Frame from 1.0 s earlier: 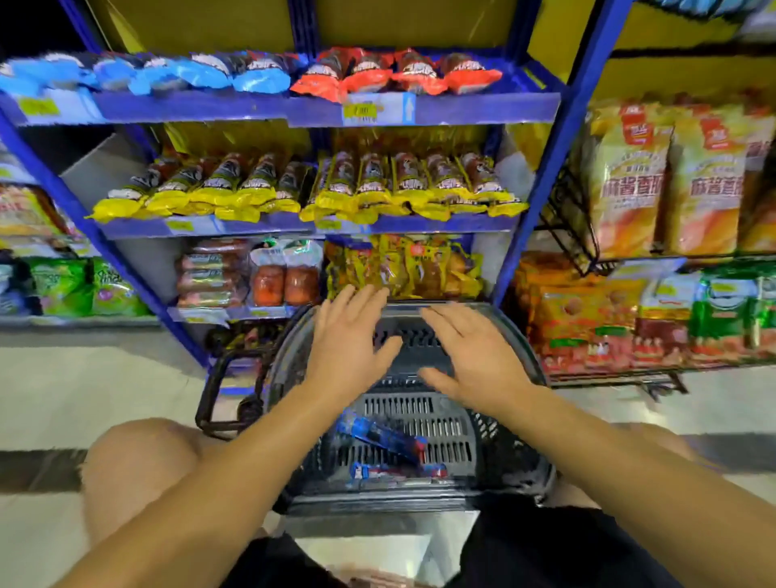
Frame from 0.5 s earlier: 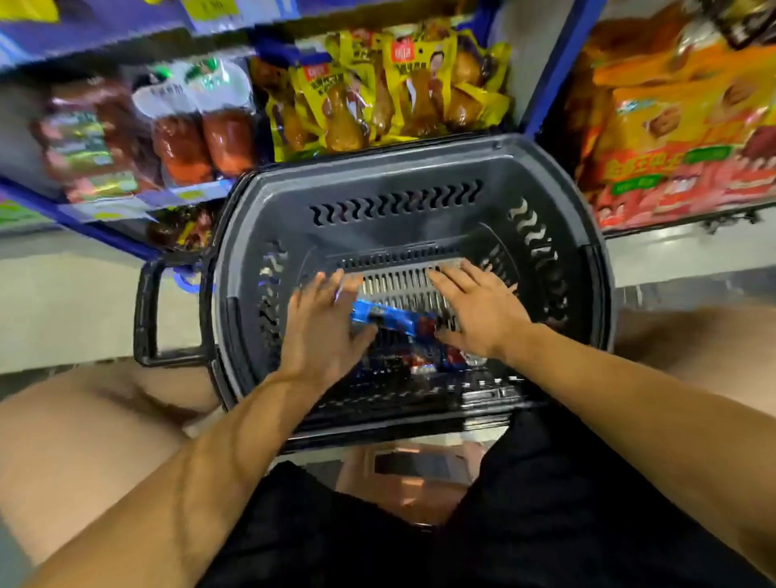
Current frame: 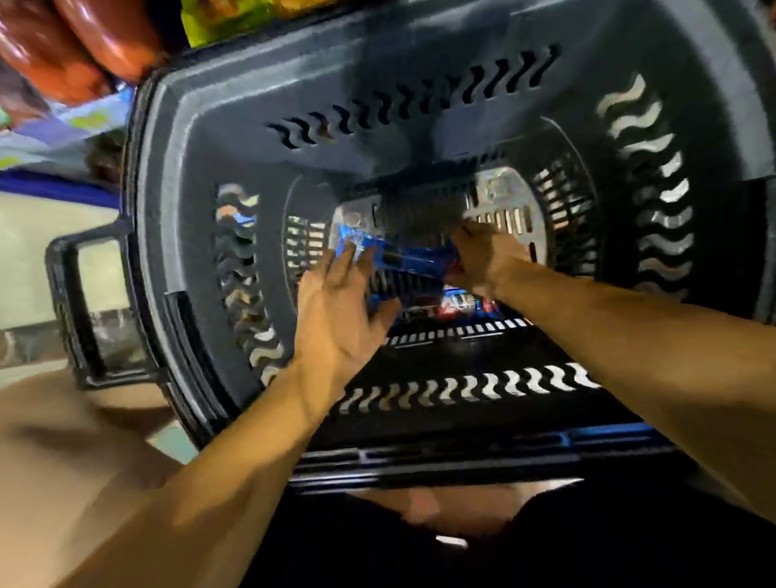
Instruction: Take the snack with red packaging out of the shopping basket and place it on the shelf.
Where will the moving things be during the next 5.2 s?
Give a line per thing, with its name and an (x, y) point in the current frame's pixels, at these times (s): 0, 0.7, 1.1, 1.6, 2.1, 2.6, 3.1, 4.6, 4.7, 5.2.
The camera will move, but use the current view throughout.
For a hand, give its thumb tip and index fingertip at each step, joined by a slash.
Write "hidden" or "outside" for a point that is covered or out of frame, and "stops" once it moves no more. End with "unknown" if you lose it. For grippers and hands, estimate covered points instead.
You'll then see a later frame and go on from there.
blue snack packet with red top: (400, 256) (392, 251) (407, 253) (337, 281) (451, 201) (372, 272) (360, 277) (163, 452) (87, 491) hidden
blue snack packet with red top: (443, 304) (443, 304) (443, 304) (443, 304) (443, 304) (443, 304) (440, 309) (160, 368) (49, 362) hidden
left hand: (397, 292)/(369, 247) (385, 282)/(352, 241) (380, 280)/(358, 257) (319, 254)/(329, 254) (377, 297)/(384, 287) (390, 307)/(381, 284) (377, 307)/(370, 293) (137, 452)/(227, 383) (59, 483)/(157, 420) unknown
right hand: (443, 273)/(448, 226) (432, 274)/(440, 262) (443, 246)/(451, 233) (446, 344)/(401, 259) (509, 161)/(528, 145) (426, 216)/(427, 207) (475, 301)/(475, 283) (165, 454)/(131, 432) (130, 514)/(87, 432) unknown

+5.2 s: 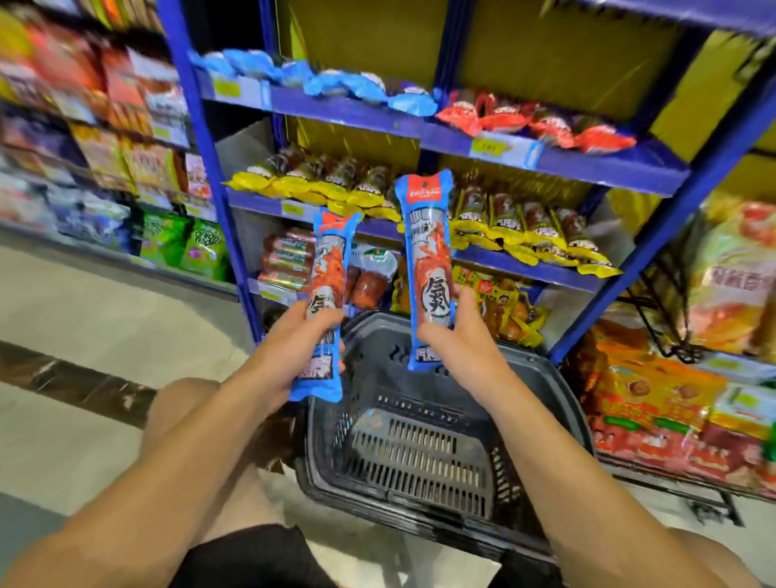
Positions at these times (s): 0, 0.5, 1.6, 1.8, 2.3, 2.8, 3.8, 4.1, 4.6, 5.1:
blue snack packet with red top: (325, 303) (343, 163) (400, 55) (400, 55) (401, 73) (398, 83) stops
blue snack packet with red top: (429, 269) (448, 145) (490, 82) (487, 86) (498, 82) (499, 80) (391, 56) (354, 40) (355, 37) (359, 51)
left hand: (339, 311)/(333, 319) (354, 198)/(344, 166) (412, 51)/(381, 40) (399, 100)/(392, 39) (394, 94)/(404, 66) (419, 90)/(409, 62) (361, 119)/(356, 87) (331, 52)/(318, 46) (355, 41)/(341, 34) (350, 80)/(345, 42)
right hand: (414, 323)/(433, 288) (437, 209)/(452, 182) (476, 125)/(482, 110) (474, 126)/(482, 114) (485, 124)/(487, 113) (486, 119)/(487, 108) (405, 115)/(413, 91) (418, 110)/(436, 69) (417, 115)/(433, 80) (417, 110)/(430, 72)

